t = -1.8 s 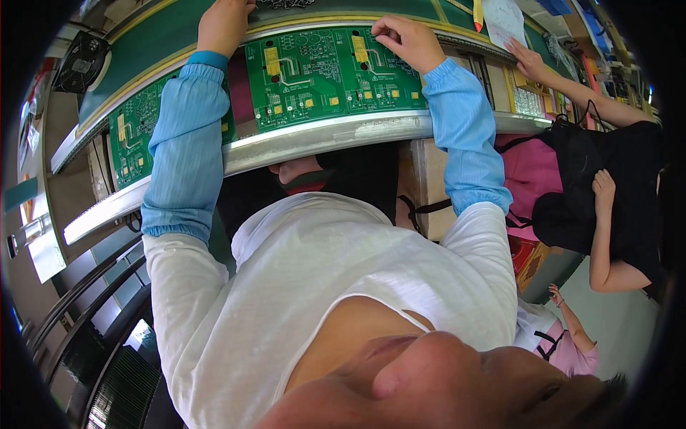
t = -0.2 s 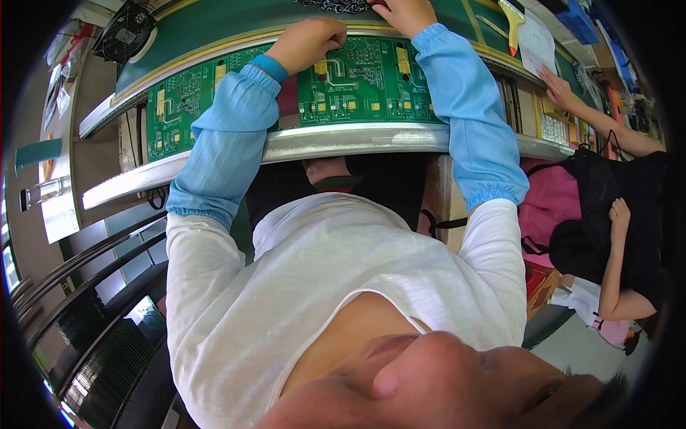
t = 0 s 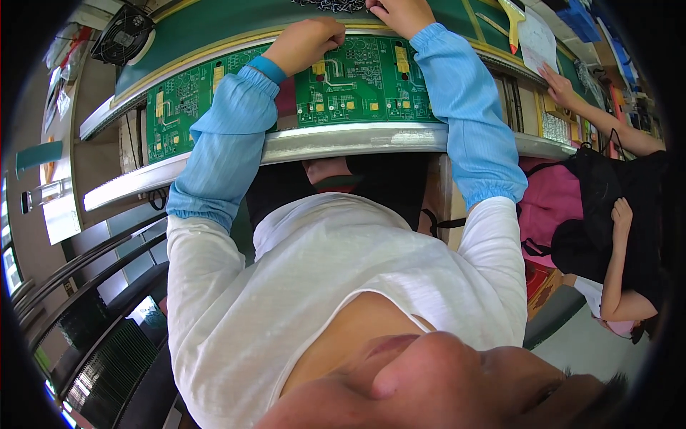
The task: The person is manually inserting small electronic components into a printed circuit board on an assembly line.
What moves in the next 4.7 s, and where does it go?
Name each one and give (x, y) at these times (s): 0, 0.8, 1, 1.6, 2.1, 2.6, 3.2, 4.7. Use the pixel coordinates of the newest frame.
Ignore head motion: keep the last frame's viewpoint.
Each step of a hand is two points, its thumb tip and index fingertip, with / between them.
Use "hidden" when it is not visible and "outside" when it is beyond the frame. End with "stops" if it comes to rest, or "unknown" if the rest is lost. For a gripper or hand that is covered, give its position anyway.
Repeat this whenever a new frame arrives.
left hand: (336, 44)/(336, 39) (308, 17)/(313, 9) (283, 0)/outside (282, 14)/(280, 10) (288, 13)/(286, 9) (294, 12)/(296, 5) (300, 10)/(301, 6) (359, 70)/(364, 69)
right hand: (374, 8)/(377, 6) (383, 9)/(388, 7) (384, 11)/(384, 6) (388, 11)/(387, 8) (385, 13)/(386, 12) (416, 41)/(415, 36) stops

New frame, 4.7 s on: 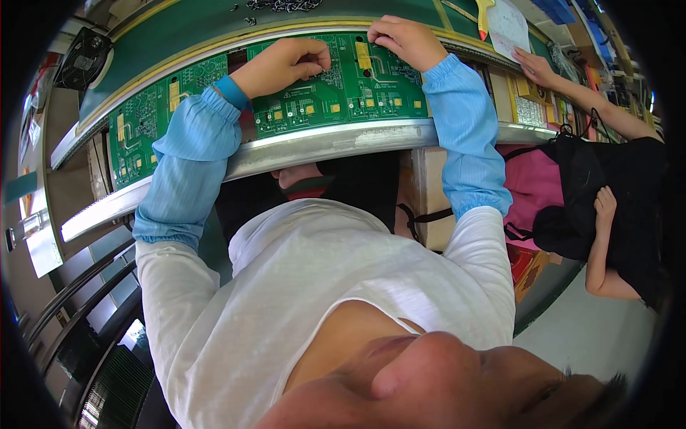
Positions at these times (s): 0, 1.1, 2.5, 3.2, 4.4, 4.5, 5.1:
left hand: (319, 72)/(324, 69) (323, 72)/(326, 69) (316, 72)/(322, 69) (316, 73)/(321, 69) (304, 49)/(309, 45) stops
right hand: (378, 39)/(374, 34) (394, 15)/(396, 13) (458, 133)/(461, 130) (457, 132)/(458, 130) (380, 38)/(378, 32) (380, 38)/(378, 33) (385, 38)/(382, 32)

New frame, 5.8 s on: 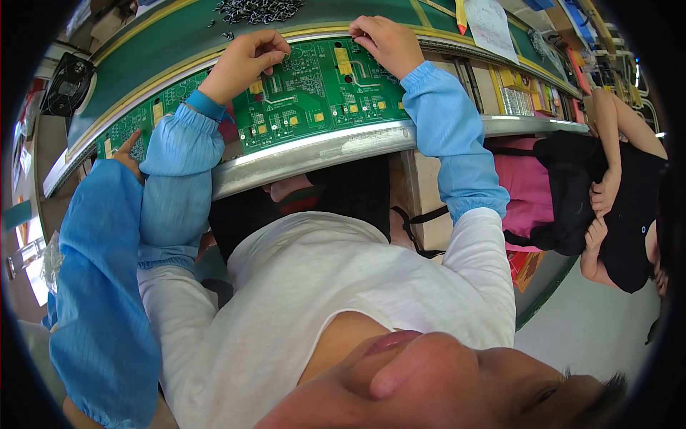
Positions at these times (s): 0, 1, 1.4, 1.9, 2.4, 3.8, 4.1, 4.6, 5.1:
left hand: (283, 57)/(287, 54) (284, 54)/(288, 51) (287, 58)/(290, 56) (287, 63)/(289, 60) (323, 104)/(325, 102) stops

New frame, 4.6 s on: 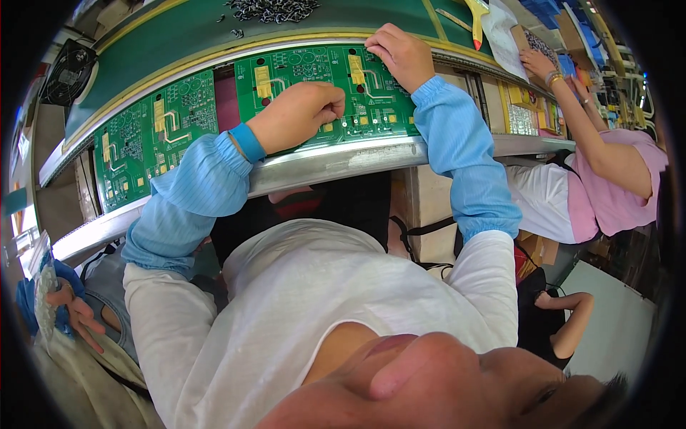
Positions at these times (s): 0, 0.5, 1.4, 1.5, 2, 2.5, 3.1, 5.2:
left hand: (334, 118)/(333, 113) (333, 116)/(331, 113) (334, 115)/(333, 111) (333, 113)/(333, 109) (273, 29)/(285, 26) (270, 36)/(275, 37) (277, 56)/(280, 49) (340, 178)/(358, 163)
right hand: (370, 48)/(371, 44) (371, 48)/(374, 44) (388, 42)/(386, 37) (383, 44)/(378, 39) (392, 50)/(374, 47) (414, 32)/(407, 22) (430, 28)/(426, 22) (444, 27)/(442, 30)

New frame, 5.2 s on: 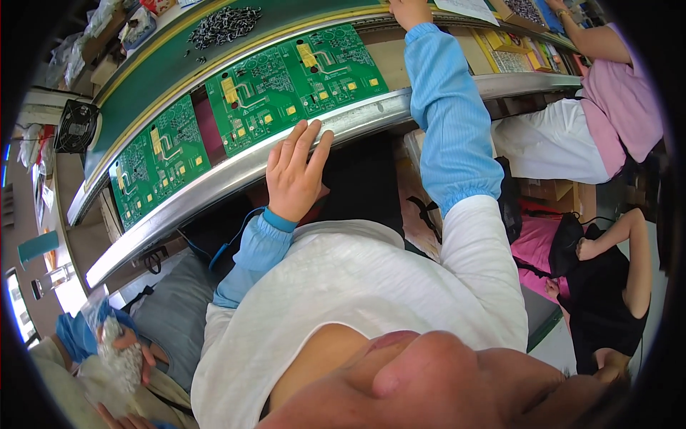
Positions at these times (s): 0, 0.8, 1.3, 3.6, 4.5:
printed circuit diagram sheet: (465, 8) (465, 8) (465, 8) outside (256, 20)
left hand: (320, 155)/(328, 135) (317, 154)/(329, 133) (318, 154)/(330, 133) (268, 40)/(293, 27) (203, 27)/(209, 20)
right hand: outside outside/(388, 3) outside/(386, 6) outside outside

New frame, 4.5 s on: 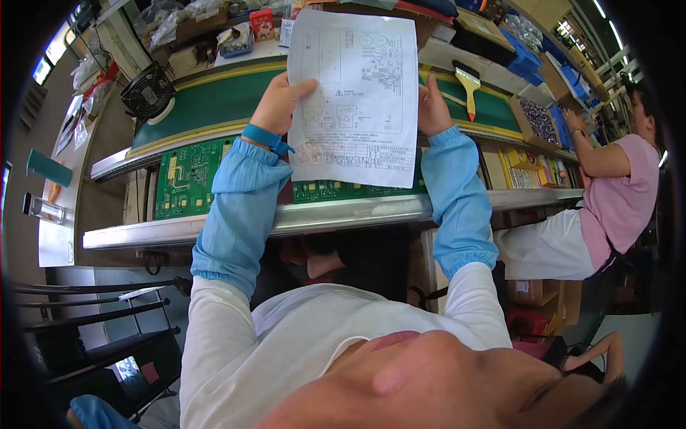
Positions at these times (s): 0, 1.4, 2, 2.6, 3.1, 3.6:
right hand: (429, 75)/(394, 78) (387, 103)/(382, 97) (391, 108)/(383, 98) (393, 109)/(384, 94) (394, 110)/(385, 92) unknown

